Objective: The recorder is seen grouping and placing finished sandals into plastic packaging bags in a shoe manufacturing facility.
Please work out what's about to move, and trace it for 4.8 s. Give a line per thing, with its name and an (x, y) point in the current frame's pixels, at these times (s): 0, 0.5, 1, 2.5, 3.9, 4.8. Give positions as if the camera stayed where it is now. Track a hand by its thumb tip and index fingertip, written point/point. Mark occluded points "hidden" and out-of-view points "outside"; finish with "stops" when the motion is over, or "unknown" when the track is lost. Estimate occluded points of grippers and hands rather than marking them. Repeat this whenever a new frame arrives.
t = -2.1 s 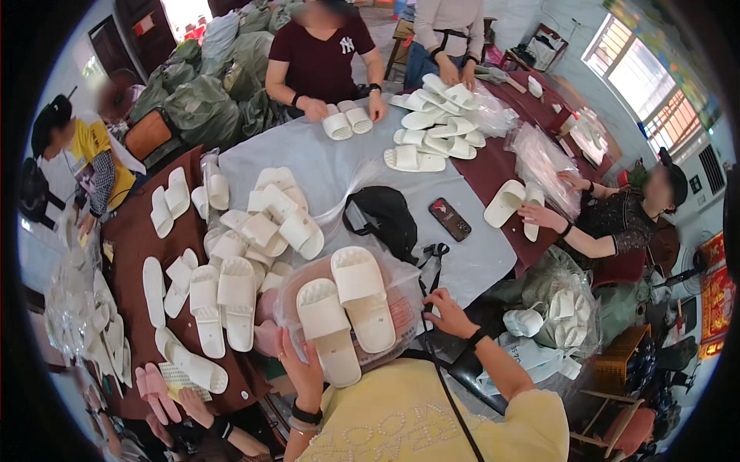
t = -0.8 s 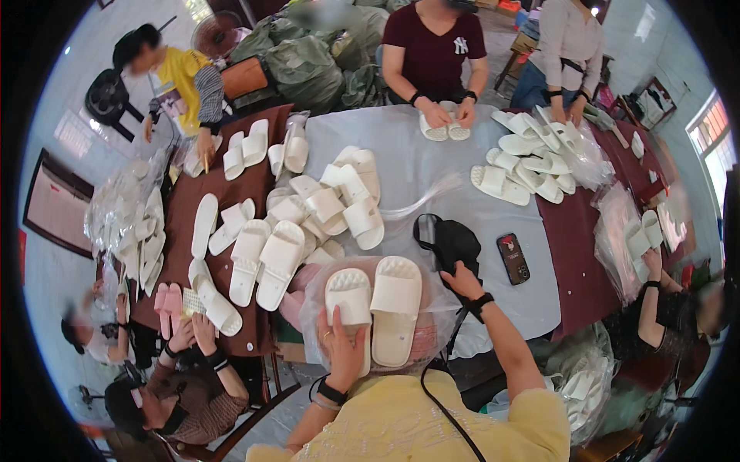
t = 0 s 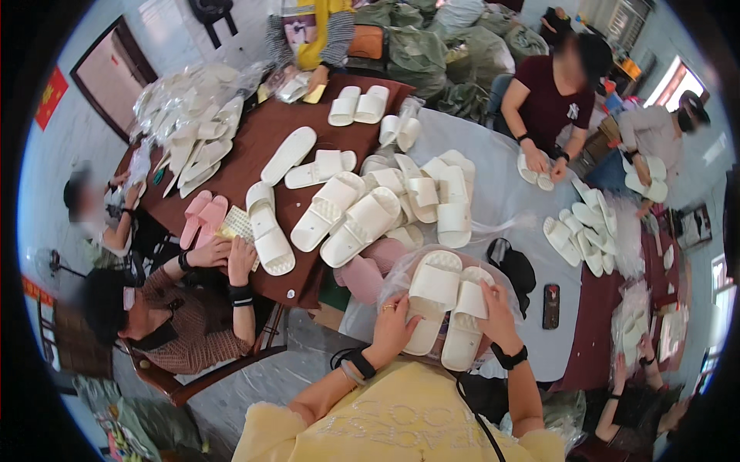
white slide sandal: (431, 300) (429, 302) (421, 295) (423, 291) (483, 286) (427, 288)
white slide sandal: (467, 318) (471, 319) (470, 306) (475, 302) (475, 302) (463, 318)
left hand: (417, 316)/(406, 295) (366, 290)/(360, 271) (426, 319)/(427, 286) (429, 313)/(427, 280) unknown
right hand: (477, 315)/(483, 283) (484, 319)/(498, 287) (485, 315)/(497, 282) (554, 257)/(553, 255) unknown

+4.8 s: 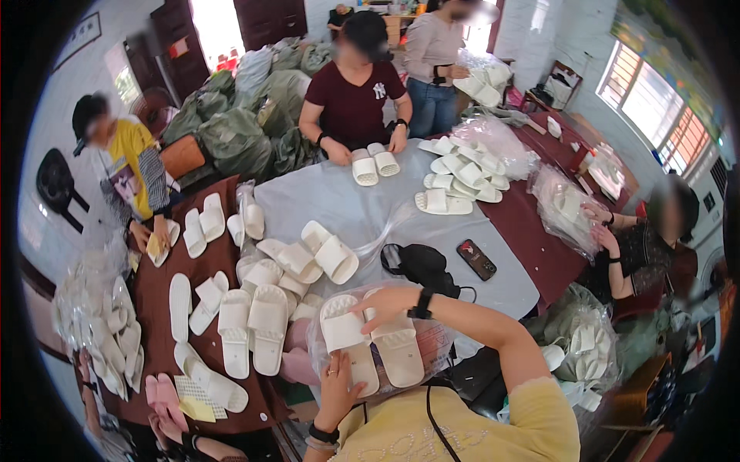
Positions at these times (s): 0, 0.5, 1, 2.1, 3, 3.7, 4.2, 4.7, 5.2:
white slide sandal: (347, 342) (413, 242) (502, 235) stops
white slide sandal: (395, 341) (428, 291) (531, 231) stops
dusty pink slide sandal: (296, 365) (296, 365) (296, 365) (296, 365) (304, 382) (263, 356) (323, 327) (324, 339) (280, 313)
dusty pink slide sandal: (298, 335) (298, 335) (298, 335) (298, 335) (310, 351) (326, 361) (380, 386) (382, 320) (410, 291)
left hand: (365, 384)/(347, 356) (330, 381)/(323, 367) (335, 382)/(327, 372) (329, 384)/(342, 381) (319, 391)/(311, 390) (288, 435)/(266, 387) (307, 402)/(314, 348) (310, 405)/(313, 356) (329, 365)/(301, 343)
right hand: (366, 329)/(354, 306) (447, 247)/(449, 247) (489, 234)/(485, 231) (444, 294)/(432, 291) (469, 283)/(456, 278) (360, 347)/(347, 326) (361, 342)/(347, 353) (373, 337)/(367, 342) (411, 309)/(409, 312)

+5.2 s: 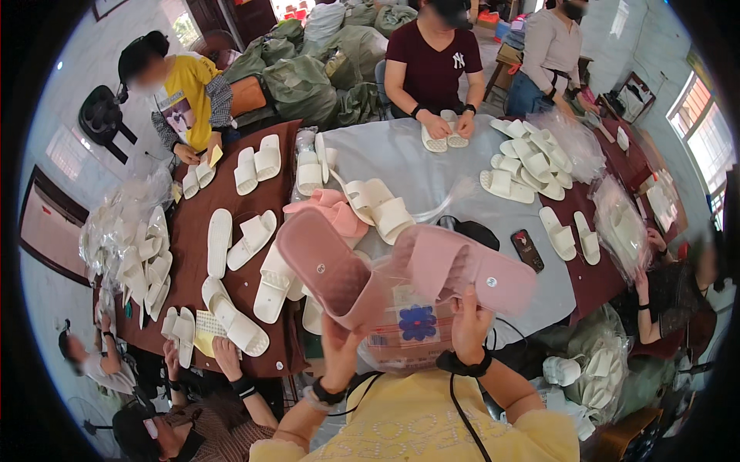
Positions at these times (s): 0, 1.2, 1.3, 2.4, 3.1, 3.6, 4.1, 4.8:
dusty pink slide sandal: (328, 266) (391, 290) (390, 289) (387, 313) stops
dusty pink slide sandal: (465, 268) (489, 280) (488, 279) (439, 294) (439, 294) (439, 294) (438, 307) (437, 311)
left hand: (367, 328)/(342, 300) (389, 328)/(368, 283) (390, 328)/(363, 284) (358, 362)/(369, 359) (380, 344)/(389, 337) (369, 333)/(379, 333) (423, 332)/(426, 338) (439, 306)/(442, 312)
right hand: (463, 287)/(460, 290) (517, 316)/(515, 311) (520, 318)/(517, 312) (542, 278)/(523, 273) (442, 332)/(435, 338) (443, 308)/(441, 287) (443, 307)/(437, 271) (434, 290)/(434, 286)

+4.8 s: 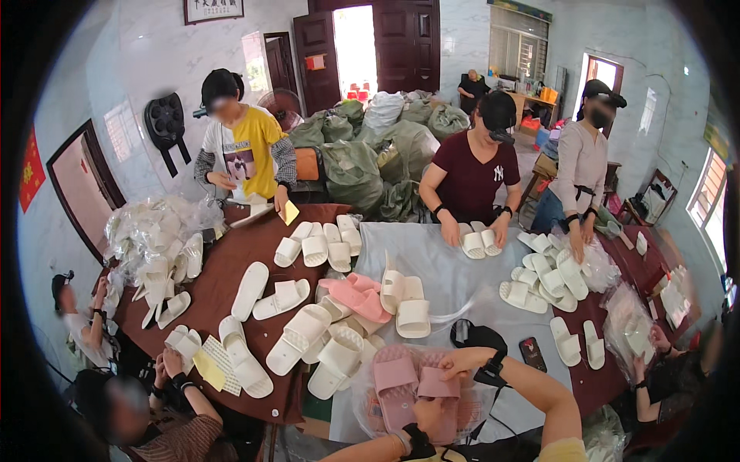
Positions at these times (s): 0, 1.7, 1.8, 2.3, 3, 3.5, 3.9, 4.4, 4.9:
left hand: (442, 393)/(444, 399) (392, 408)/(401, 409) (394, 408)/(403, 410) (396, 402)/(408, 404) (396, 383)/(402, 382) (394, 407)/(395, 398) (413, 361)/(418, 351) (397, 355)/(399, 358) (403, 366)/(404, 369)
right hand: (441, 378)/(441, 376) (423, 342)/(420, 339) (419, 343)/(417, 339) (424, 341)/(416, 339) (391, 363)/(395, 363) (404, 350)/(407, 348) (420, 357)/(419, 355) (411, 362)/(408, 350) (443, 363)/(453, 338)

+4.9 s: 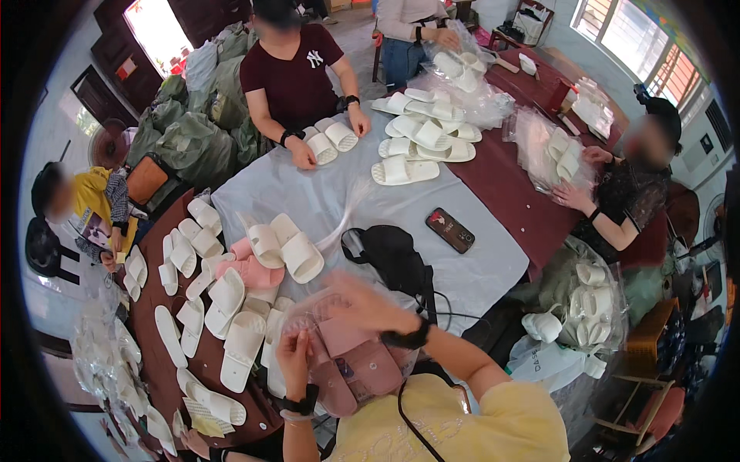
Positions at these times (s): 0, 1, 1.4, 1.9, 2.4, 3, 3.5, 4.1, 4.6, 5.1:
black smartphone: (450, 230) (446, 227) (399, 238) (402, 234) (413, 233) (404, 249) (404, 249) hidden hidden hidden
left hand: (305, 333)/(309, 334) (304, 345)/(306, 342) (305, 343)/(307, 339) (308, 337)/(311, 332) (312, 334)/(315, 330) (311, 330)/(316, 328) (315, 316)/(319, 319) (326, 312)/(328, 310) (324, 302)/(326, 297) (319, 312)/(322, 309)
right hand: (337, 312)/(332, 278) (449, 250)/(462, 218) (391, 243)/(417, 233) (390, 232)/(412, 229) (396, 231)/(414, 226) (414, 196)/(413, 186) unknown

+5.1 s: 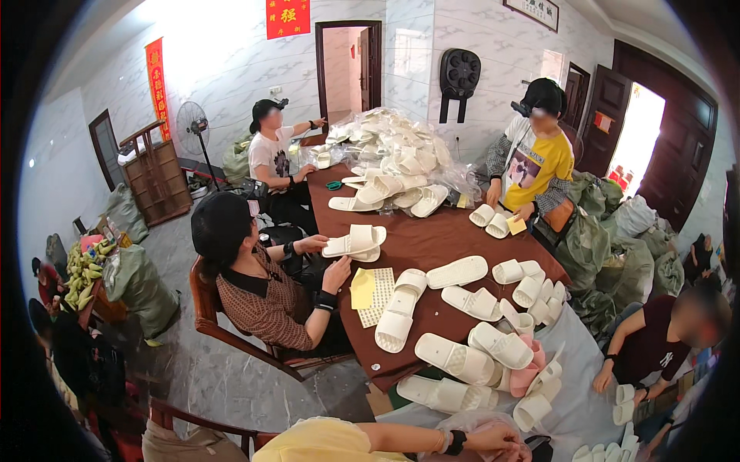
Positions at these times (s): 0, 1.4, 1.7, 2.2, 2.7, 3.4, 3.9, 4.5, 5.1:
right hand: (520, 453)/(527, 446) (525, 452)/(525, 450) (521, 452)/(523, 450) (516, 451)/(519, 448) (517, 448)/(519, 446) (521, 360)/(522, 355) (537, 403)/(538, 398) (521, 455)/(522, 450) (515, 450)/(517, 448)

